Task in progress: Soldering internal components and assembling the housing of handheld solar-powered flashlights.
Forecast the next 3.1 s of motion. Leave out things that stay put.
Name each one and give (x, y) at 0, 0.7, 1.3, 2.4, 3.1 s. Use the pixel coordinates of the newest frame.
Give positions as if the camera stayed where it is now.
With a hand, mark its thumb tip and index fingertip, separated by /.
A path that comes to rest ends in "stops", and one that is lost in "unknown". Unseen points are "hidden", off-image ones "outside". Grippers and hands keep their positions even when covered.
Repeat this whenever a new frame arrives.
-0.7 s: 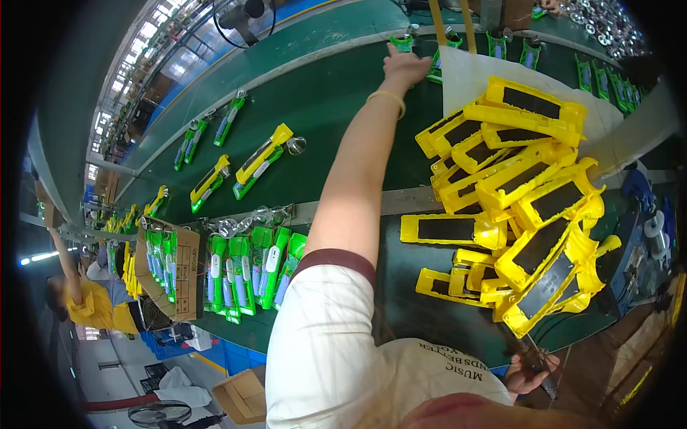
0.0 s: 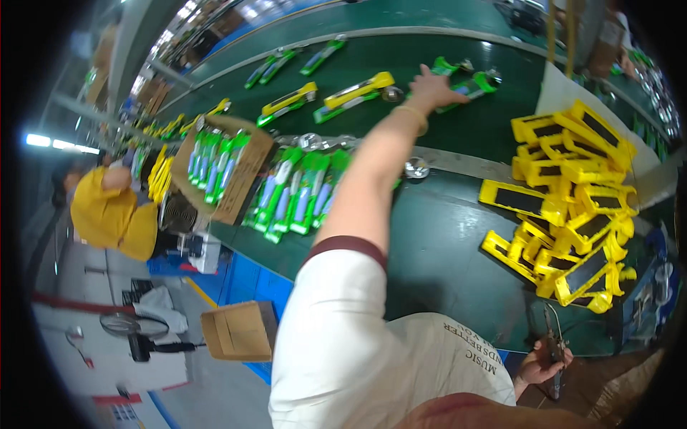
pair of green flashlight bodies: (459, 84) (216, 102) (204, 152) hidden hidden
green flashlight body: hidden (540, 93) (540, 93) hidden (477, 267)
soldering iron gun: (553, 345) (574, 327) (574, 332) (556, 354) (574, 334)
left hand: (466, 103)/(445, 84) (219, 118)/(207, 121) (199, 157)/(189, 146) (526, 99)/(522, 83) (437, 266)/(471, 244)
right hand: (563, 367)/(565, 349) (580, 347)/(581, 329) (583, 346)/(585, 330) (566, 368)/(572, 352) (576, 371)/(582, 338)

